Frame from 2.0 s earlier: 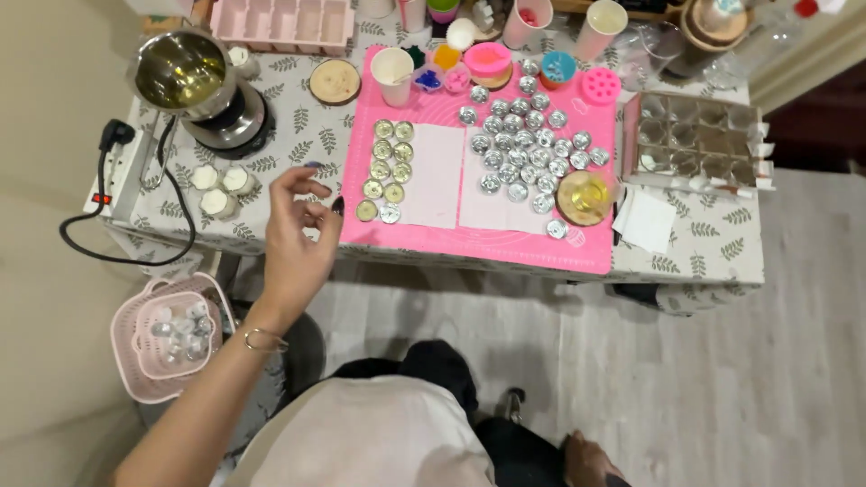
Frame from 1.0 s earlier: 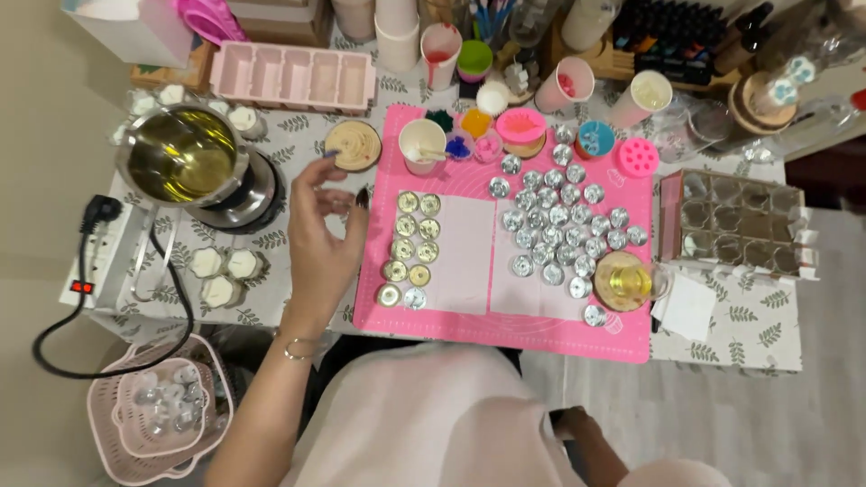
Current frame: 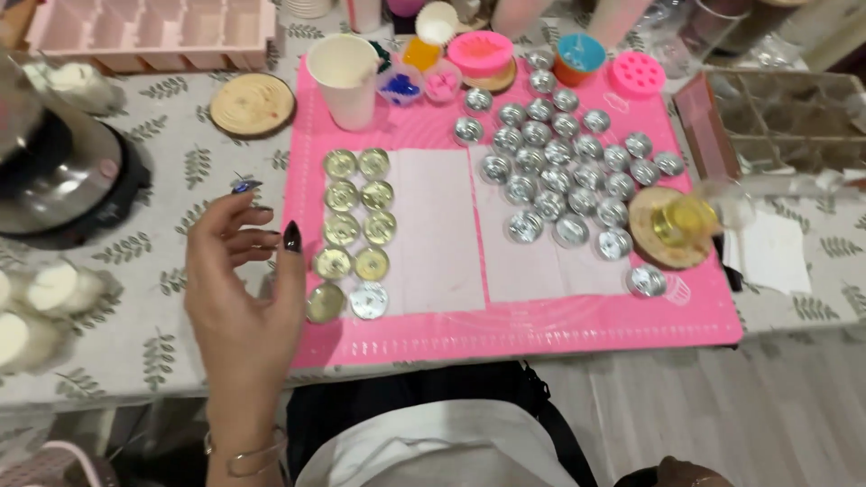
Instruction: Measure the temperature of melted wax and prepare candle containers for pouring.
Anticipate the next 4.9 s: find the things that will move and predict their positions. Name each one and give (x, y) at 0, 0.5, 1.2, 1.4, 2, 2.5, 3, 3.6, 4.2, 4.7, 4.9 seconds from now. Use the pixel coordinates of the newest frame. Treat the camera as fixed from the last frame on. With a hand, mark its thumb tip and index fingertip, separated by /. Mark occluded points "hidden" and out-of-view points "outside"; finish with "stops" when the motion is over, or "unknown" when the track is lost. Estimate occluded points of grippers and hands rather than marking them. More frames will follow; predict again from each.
small glass beaker of melted wax: (701, 216) (701, 216) (707, 223) (710, 220) (567, 252) (444, 287) (430, 291) stops
left hand: (291, 248)/(249, 198) (324, 301)/(293, 263) (298, 313)/(266, 277) (300, 306)/(270, 270) (316, 285)/(288, 247) (326, 282)/(293, 246) (332, 280)/(305, 243) stops

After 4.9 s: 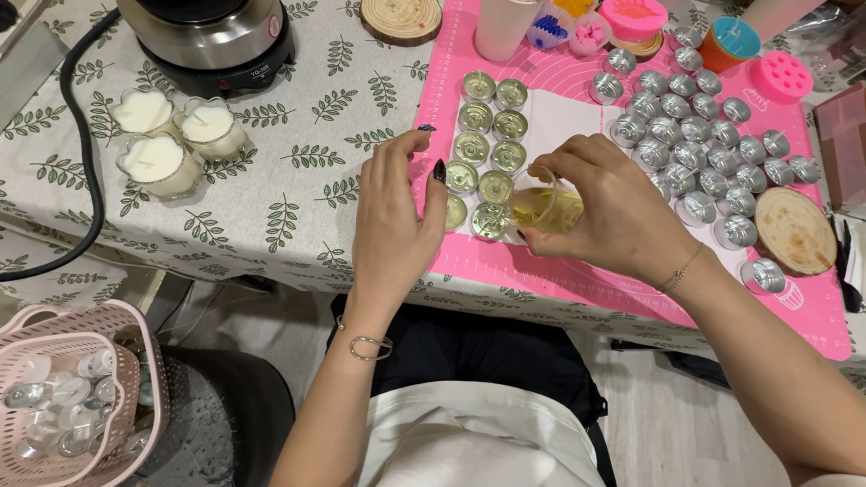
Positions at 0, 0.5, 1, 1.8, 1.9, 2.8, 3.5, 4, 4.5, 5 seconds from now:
small glass beaker of melted wax: (544, 206) (545, 205) (545, 195) (781, 149) outside outside (748, 195) (791, 172) (840, 220) (839, 223)
white paper tissue: (858, 257) (858, 257) (858, 257) (858, 257) outside outside (642, 153) (632, 181) (601, 186) (377, 119)
left hand: (435, 183)/(421, 135) (434, 184)/(422, 136) (432, 182)/(419, 135) (690, 322)/(690, 281) (790, 353)/(786, 312) outside (677, 174)/(588, 105) (639, 188)/(610, 125) (624, 200)/(582, 91) (372, 116)/(350, 96)
right hand: (531, 232)/(537, 173) (530, 233)/(538, 172) (539, 223)/(549, 168) (794, 153)/(821, 108) outside outside (767, 198)/(791, 138) (776, 194)/(841, 138) (852, 220)/outside (805, 262)/(849, 256)

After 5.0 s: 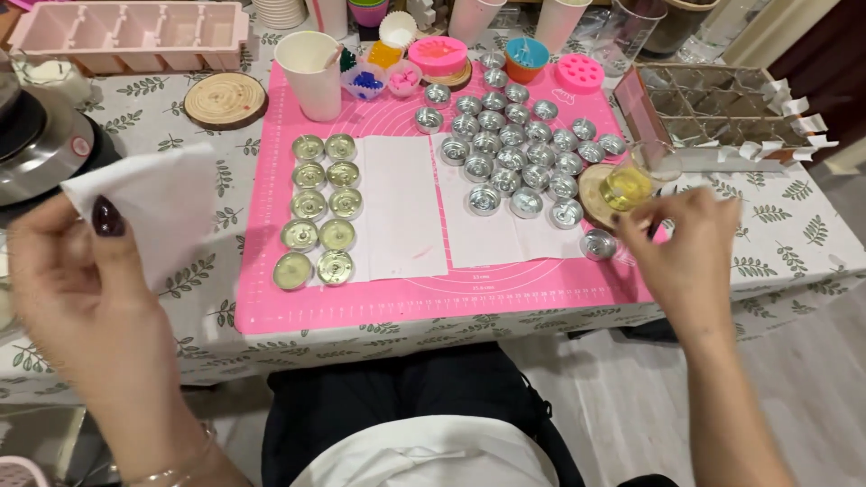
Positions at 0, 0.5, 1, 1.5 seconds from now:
white paper tissue: (152, 210) (196, 200) (188, 204) (187, 204)
empty silver tealight cup: (598, 243) (578, 243) (406, 151) (373, 144)
left hand: (117, 213)/(98, 201) (157, 200)/(151, 191) (139, 215)/(140, 213) (131, 217)/(139, 216)
right hand: (626, 222)/(654, 207) (584, 254)/(591, 246) (423, 173)/(420, 160) (393, 159)/(389, 151)

